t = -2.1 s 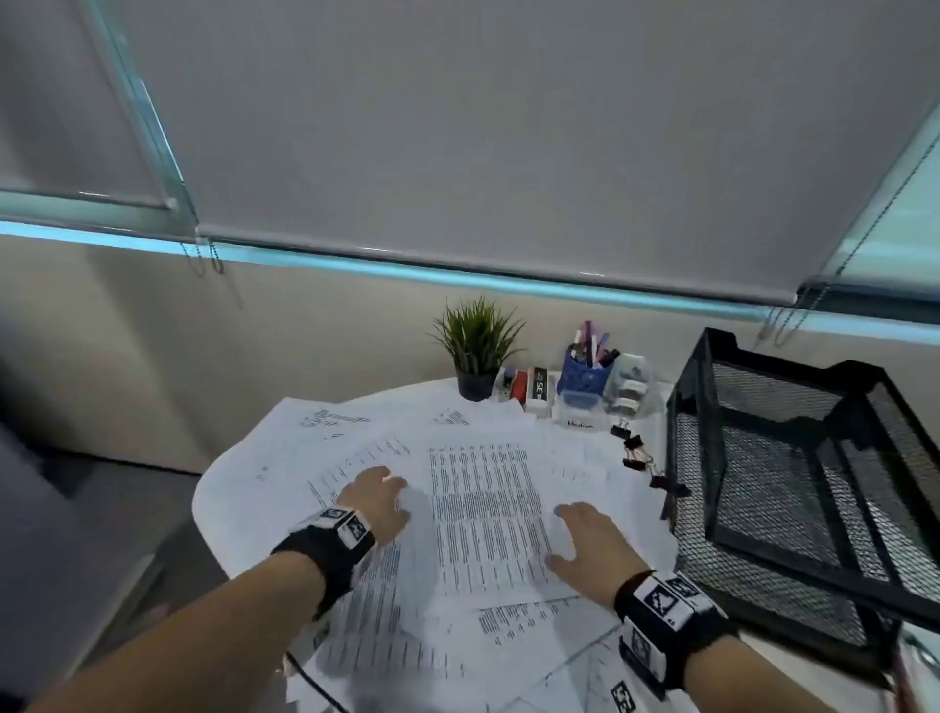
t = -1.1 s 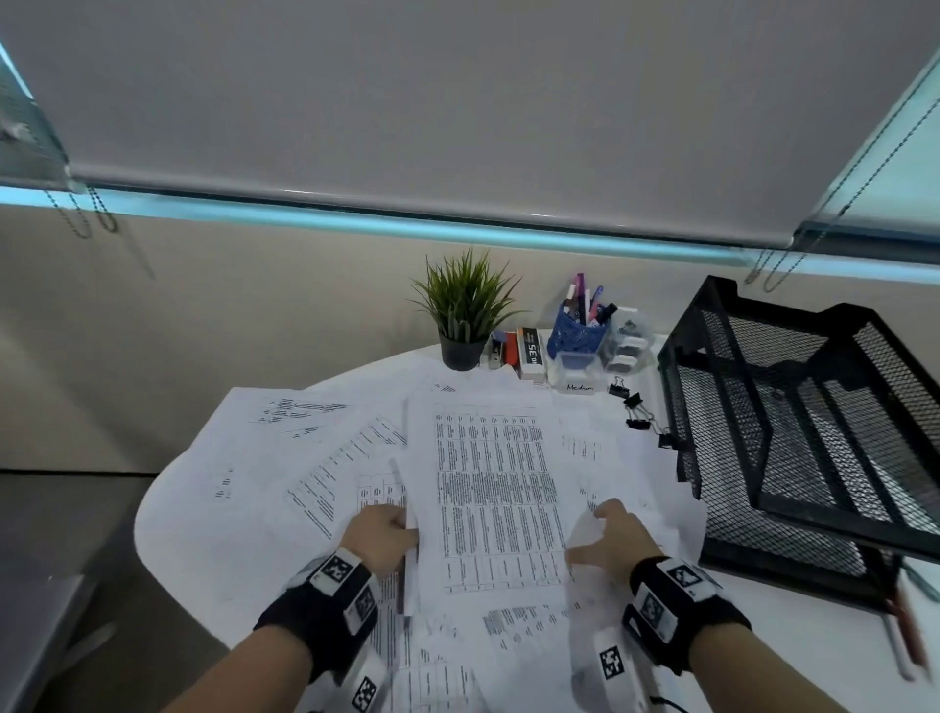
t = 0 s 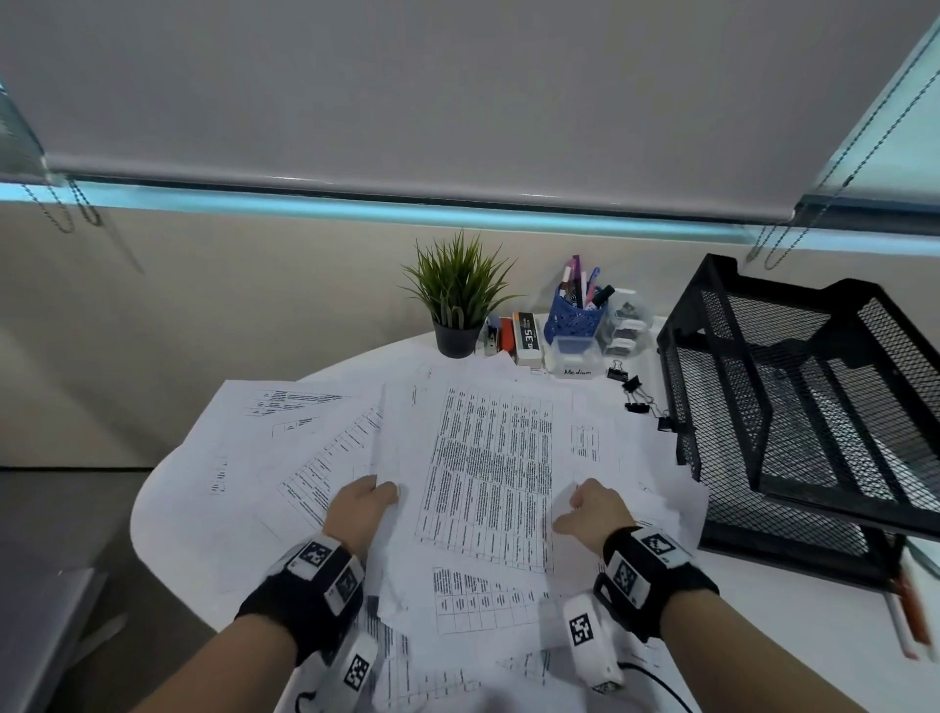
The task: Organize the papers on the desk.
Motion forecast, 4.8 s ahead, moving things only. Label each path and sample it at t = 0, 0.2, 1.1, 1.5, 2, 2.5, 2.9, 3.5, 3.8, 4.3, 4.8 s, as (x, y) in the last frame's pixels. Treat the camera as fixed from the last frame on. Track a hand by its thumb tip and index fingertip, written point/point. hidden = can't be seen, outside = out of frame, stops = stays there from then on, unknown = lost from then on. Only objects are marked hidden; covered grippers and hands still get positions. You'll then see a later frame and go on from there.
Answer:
stack of printed papers: (482, 492) (477, 491) (427, 467) (455, 472) (521, 486) (558, 485) (557, 486) (561, 488) (571, 494) (566, 503) (565, 508)
left hand: (399, 491)/(384, 502) (429, 502)/(417, 503) (361, 515)/(353, 519) (381, 521)/(371, 510) (397, 491)/(391, 486) (384, 500)/(331, 469) (378, 507)/(327, 461) (367, 505)/(359, 443) (368, 493)/(350, 447) (389, 508)/(340, 456) (406, 500)/(377, 426)
right hand: (561, 522)/(575, 502) (546, 516)/(564, 497) (597, 525)/(619, 520) (572, 521)/(554, 499) (585, 534)/(594, 520) (622, 542)/(628, 536) (626, 540)/(633, 538) (626, 555)/(633, 542) (631, 563)/(634, 548) (641, 578)/(636, 575) (637, 576)/(627, 562)

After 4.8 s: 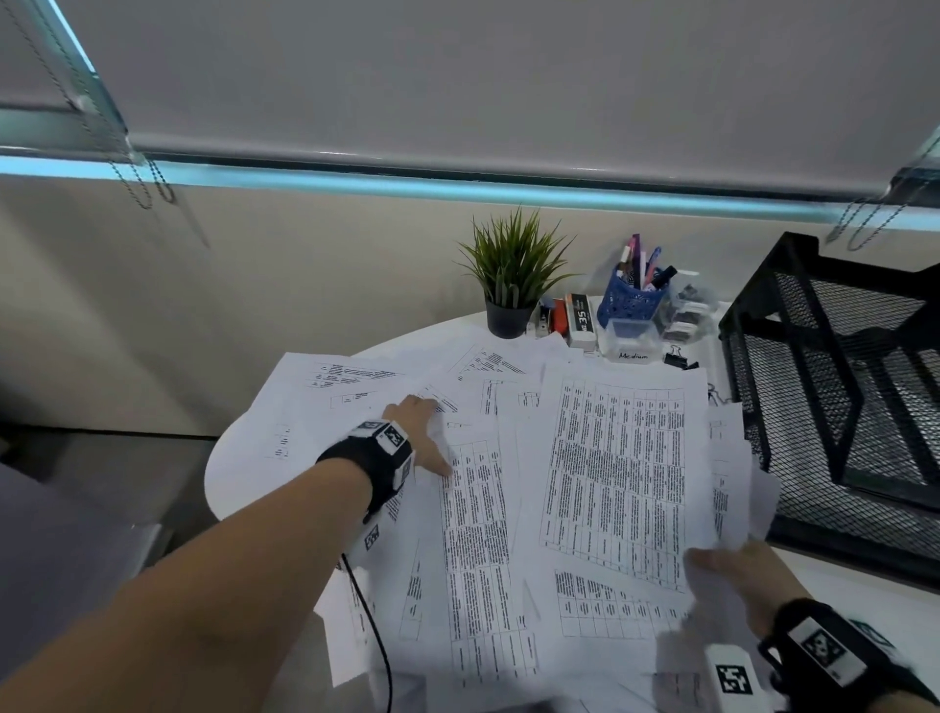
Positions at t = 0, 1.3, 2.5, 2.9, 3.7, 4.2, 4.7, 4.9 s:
stack of printed papers: (620, 492) (535, 472) (610, 284) (609, 317) (612, 347) (582, 376) (595, 375) (591, 376)
left hand: (460, 474)/(430, 402) (462, 485)/(429, 474) (537, 333)/(505, 292) (542, 353)/(505, 311) (558, 356)/(534, 319) (553, 354)/(534, 331) (542, 346)/(522, 325) (541, 374)/(526, 348)
right hand: (697, 566)/(687, 550) (599, 516)/(605, 483) (677, 383)/(690, 343) (671, 376)/(694, 362) (678, 367)/(665, 350) (651, 358)/(655, 327) (664, 358)/(676, 328) (646, 370)/(658, 350)

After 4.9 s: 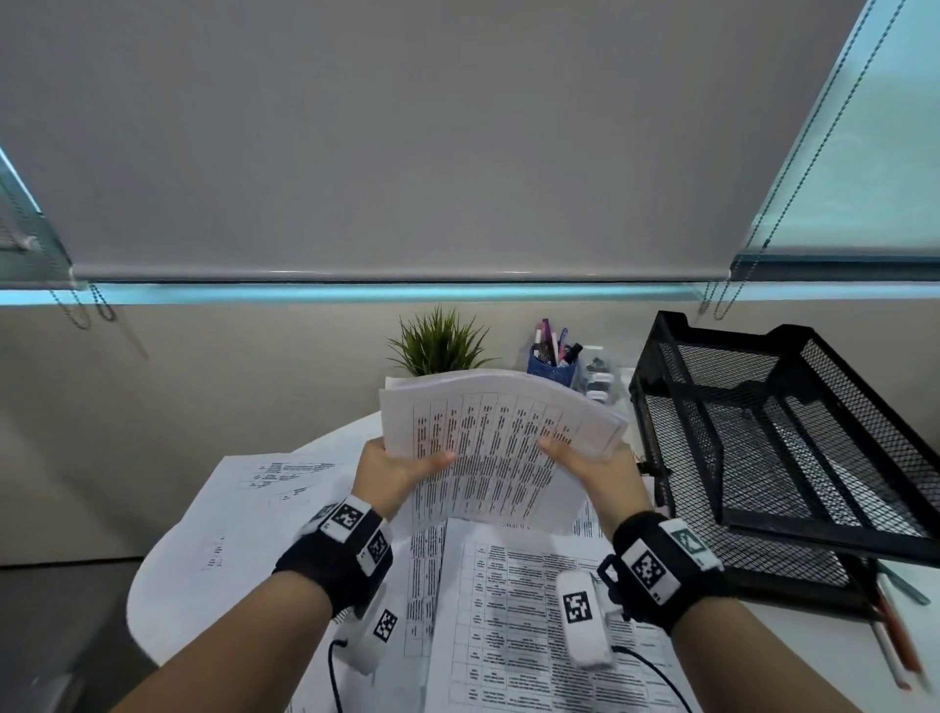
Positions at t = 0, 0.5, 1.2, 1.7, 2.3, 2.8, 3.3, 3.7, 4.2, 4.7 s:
stack of printed papers: (496, 453) (498, 450) (518, 444) (631, 589) (665, 629) (584, 624) (557, 589) (536, 572) (518, 573) (524, 512)
left hand: (455, 455)/(440, 433) (461, 450)/(447, 433) (442, 480)/(442, 466) (458, 596)/(439, 567) (426, 552)/(414, 557) (422, 523)/(444, 525) (411, 518)/(407, 499) (414, 515)/(416, 529) (466, 568)/(449, 551) (470, 513)/(450, 482)
right hand: (539, 443)/(548, 424) (538, 440)/(552, 415) (578, 433)/(582, 420) (699, 561)/(685, 552) (717, 605)/(702, 597) (629, 587)/(610, 584) (628, 574)/(623, 581) (616, 580)/(614, 556) (570, 588)/(571, 551) (566, 508)/(565, 486)

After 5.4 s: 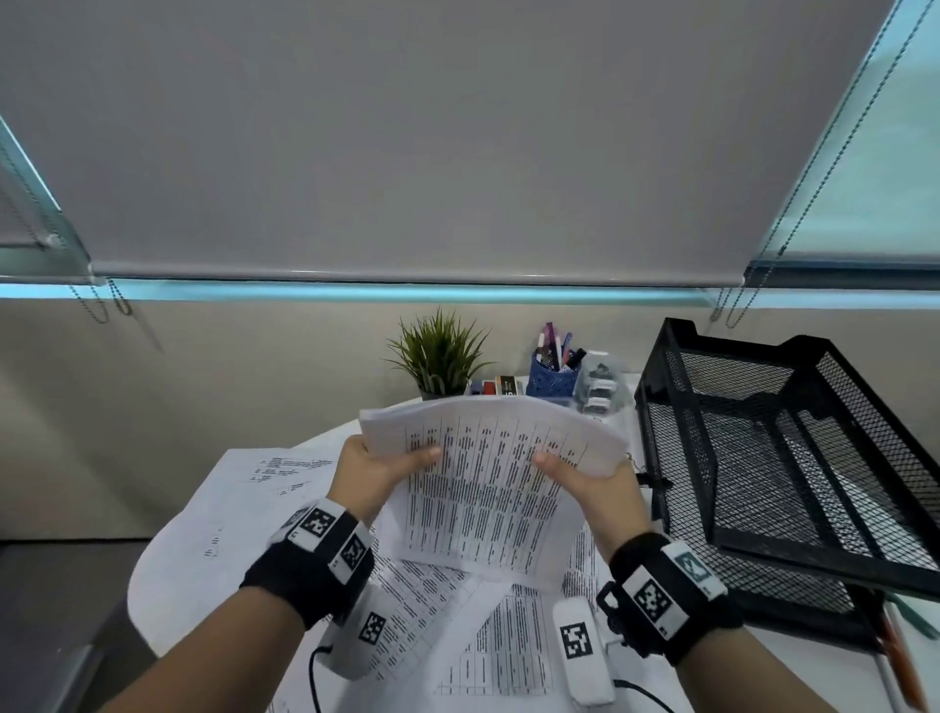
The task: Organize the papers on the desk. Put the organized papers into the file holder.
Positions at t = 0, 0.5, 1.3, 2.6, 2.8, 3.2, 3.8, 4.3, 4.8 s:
stack of printed papers: (485, 492) (484, 484) (556, 462) (773, 457) (779, 459) (791, 461) stops
second stack of printed papers: (331, 525) (331, 525) (331, 525) (331, 525) (331, 525) (331, 525) (434, 569) (486, 595) (526, 618)
left hand: (440, 455)/(426, 424) (437, 448)/(425, 423) (513, 534)/(499, 489) (726, 520)/(724, 500) (713, 523)/(721, 498) (528, 556)/(525, 542) (426, 661)/(426, 572) (432, 657)/(420, 571) (416, 617)/(396, 550)
right hand: (535, 457)/(552, 444) (529, 450)/(542, 430) (630, 474)/(634, 453) (883, 536)/(901, 514) (864, 539)/(908, 514) (732, 535)/(734, 523) (534, 600)/(547, 594) (524, 612)/(527, 611) (567, 618)/(569, 628)

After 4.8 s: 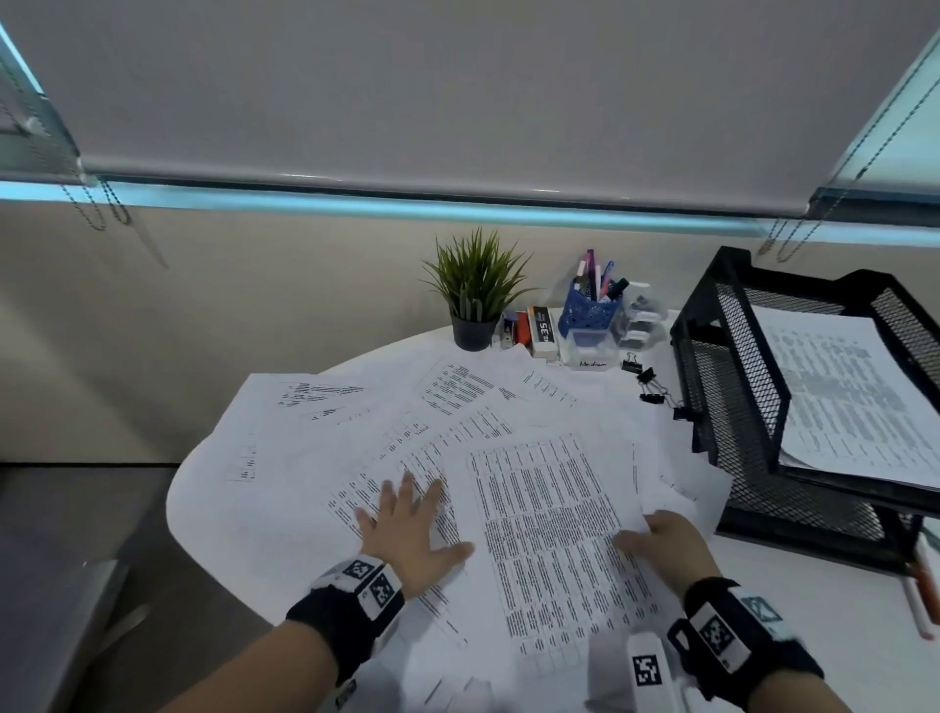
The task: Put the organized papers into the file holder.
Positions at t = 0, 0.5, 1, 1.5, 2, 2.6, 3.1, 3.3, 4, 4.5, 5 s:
second stack of printed papers: (555, 541) (565, 547) (552, 544) (558, 549) (524, 541) (496, 535) (521, 517) (524, 522) (551, 527) (505, 513) (478, 510)
left hand: (478, 538)/(440, 476) (480, 537)/(436, 469) (448, 513)/(428, 461) (436, 499)/(419, 487) (416, 482)/(424, 459) (384, 488)/(383, 461) (379, 436)/(394, 481) (400, 439)/(403, 462) (371, 453)/(373, 456) (431, 473)/(405, 475) (414, 499)/(396, 470)
right hand: (616, 542)/(619, 551) (625, 532)/(630, 525) (638, 532)/(653, 539) (638, 539)/(665, 541) (595, 553)/(596, 552) (558, 529)/(573, 491) (583, 514)/(584, 500) (587, 522)/(589, 494) (627, 515)/(628, 495) (594, 522)/(593, 474) (549, 512)/(547, 487)

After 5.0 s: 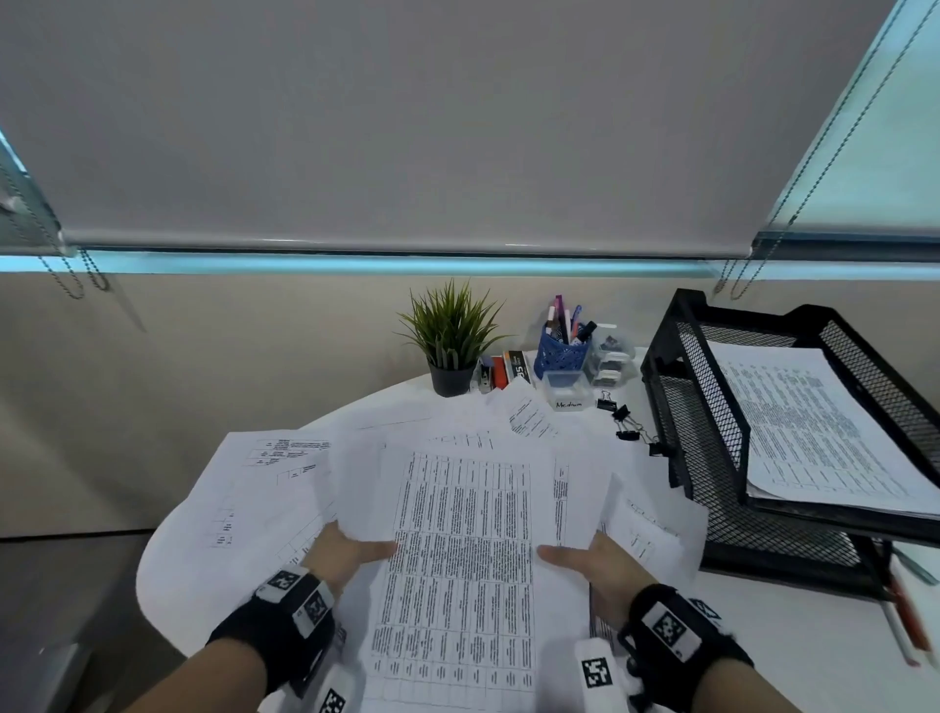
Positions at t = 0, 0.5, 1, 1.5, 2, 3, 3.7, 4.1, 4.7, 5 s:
second stack of printed papers: (463, 562) (442, 546) (479, 418) (478, 437) (488, 415) (479, 433) (487, 427) (512, 443) (579, 582) (581, 580)
left hand: (395, 555)/(377, 525) (379, 521)/(364, 495) (410, 425)/(402, 393) (444, 411)/(424, 383) (446, 374)/(410, 365) (450, 431)/(435, 410) (442, 439)/(428, 423) (440, 472)/(437, 448) (415, 517)/(394, 494) (416, 546)/(417, 525)
right hand: (531, 560)/(529, 533) (508, 555)/(505, 529) (544, 439)/(551, 402) (529, 406)/(540, 376) (540, 389)/(554, 369) (575, 357)/(549, 388) (534, 433)/(543, 414) (569, 433)/(568, 419) (628, 577)/(629, 566) (630, 590)/(631, 574)

